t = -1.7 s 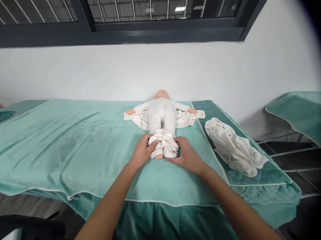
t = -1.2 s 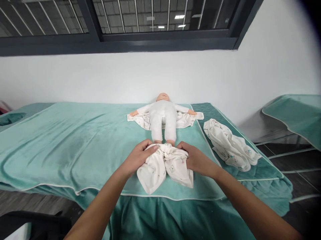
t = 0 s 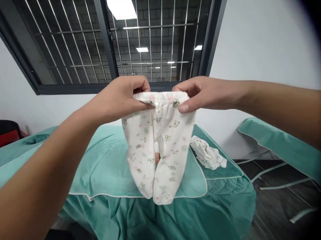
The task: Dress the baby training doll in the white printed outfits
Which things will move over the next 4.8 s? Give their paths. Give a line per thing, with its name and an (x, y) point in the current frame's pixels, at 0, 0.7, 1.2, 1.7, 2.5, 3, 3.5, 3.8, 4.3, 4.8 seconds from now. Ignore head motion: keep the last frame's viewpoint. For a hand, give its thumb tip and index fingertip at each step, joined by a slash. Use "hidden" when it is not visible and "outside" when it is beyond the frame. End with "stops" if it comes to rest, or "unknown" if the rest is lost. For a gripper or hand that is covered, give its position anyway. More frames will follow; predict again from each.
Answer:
baby training doll: (160, 129) (160, 129) (160, 129) (160, 129) (160, 129) (152, 125) (133, 127) (118, 130) (115, 132) (115, 133)
white baby pants with small green print: (158, 140) (153, 150) (151, 131) (149, 137) (145, 161) (144, 163) (144, 163) (144, 163) (144, 163) (143, 157)
white baby shirt with faint print: (176, 137) (176, 137) (176, 137) (176, 137) (176, 137) (176, 137) (176, 137) (176, 137) (176, 137) (162, 140)
left hand: (151, 107)/(145, 101) (154, 111)/(147, 115) (145, 105)/(139, 108) (153, 140)/(151, 136) (150, 142)/(148, 138) (157, 131)/(157, 133) (130, 129)/(133, 131) (113, 133)/(116, 136) (109, 137)/(108, 139) (140, 148)/(140, 146)
right hand: (176, 111)/(180, 107) (165, 125)/(171, 126) (155, 104)/(166, 105) (153, 108)/(156, 107) (161, 126)/(163, 123) unknown

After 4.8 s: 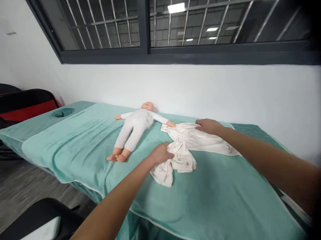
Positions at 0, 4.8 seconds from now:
white baby shirt with faint print: (201, 139) outside

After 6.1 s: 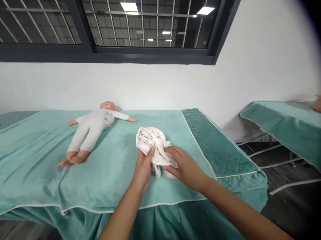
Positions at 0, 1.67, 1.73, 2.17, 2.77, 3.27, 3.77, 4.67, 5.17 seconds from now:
white baby shirt with teal print: (155, 152) (160, 150) (160, 150) (160, 150) (161, 150) (165, 139) (163, 138) (162, 149) (162, 146)
white baby pants with teal print: (149, 138) hidden (221, 142) (208, 144) (221, 147) stops
left hand: (154, 148)/(149, 139) (136, 140)/(135, 141) (137, 140)/(136, 140) (138, 140)/(137, 140) (151, 139)/(147, 140) (144, 117)/(148, 113) (123, 119)/(128, 109) (152, 139)/(153, 138) (151, 132)/(143, 124)

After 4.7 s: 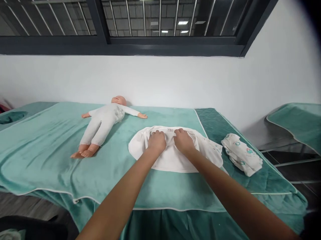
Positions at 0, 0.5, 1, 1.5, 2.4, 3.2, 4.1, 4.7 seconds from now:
white baby shirt with teal print: (172, 149) (171, 146) (171, 138) (172, 132) (170, 135) stops
left hand: (163, 138)/(163, 138) (162, 131)/(154, 122) (162, 124)/(155, 116) (163, 120)/(157, 112) (165, 123)/(158, 119) (164, 123)/(158, 120) (142, 126)/(141, 123) (147, 130)/(148, 130)
right hand: (176, 137)/(174, 135) (178, 133)/(187, 124) (176, 127)/(184, 119) (178, 122)/(185, 113) (173, 125)/(181, 118) (173, 125)/(179, 120) (168, 130)/(169, 124) (156, 122)/(157, 123)

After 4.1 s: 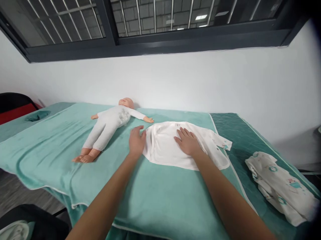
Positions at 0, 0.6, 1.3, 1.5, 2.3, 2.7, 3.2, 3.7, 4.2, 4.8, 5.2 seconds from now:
white baby shirt with teal print: (180, 145) (179, 146) (185, 147) (186, 146) (186, 147) (186, 147) (185, 146) (184, 147) (182, 146) stops
left hand: (145, 132)/(145, 128) (151, 138)/(151, 137) (139, 134)/(141, 133) (132, 127)/(138, 126) (148, 132)/(148, 133) (164, 158)/(164, 150) (160, 156)/(160, 158) (153, 151)/(153, 153) (135, 146)/(134, 144) (138, 144)/(137, 144) (134, 146)/(135, 143)
right hand: (176, 138)/(178, 131) (162, 129)/(163, 129) (168, 126)/(173, 132) (169, 126)/(172, 131) (170, 125)/(168, 127) (172, 128)/(172, 128) (169, 127)/(170, 127) (168, 125)/(168, 123) (159, 132)/(155, 127) (157, 128)/(155, 127) (157, 125)/(156, 120)

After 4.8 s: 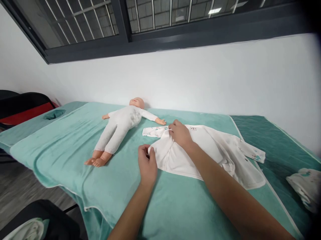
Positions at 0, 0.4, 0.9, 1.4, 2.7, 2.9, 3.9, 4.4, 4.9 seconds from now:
white baby shirt with teal print: (200, 152) (199, 152) (196, 150) (195, 151) (196, 149) (195, 149) (191, 155) stops
left hand: (152, 148)/(150, 148) (147, 150)/(148, 147) (159, 154)/(164, 154) (161, 153)/(164, 152) (161, 151)/(163, 151) (161, 152)/(163, 151) (160, 154)/(164, 153) (117, 129)/(118, 123) (112, 120)/(118, 125)
right hand: (171, 129)/(168, 129) (171, 126)/(169, 121) (170, 134)/(168, 128) (245, 144)/(251, 146) (268, 135)/(272, 135) (266, 140)/(269, 135) (229, 146)/(226, 139) (151, 115)/(154, 111) (130, 105)/(135, 105)

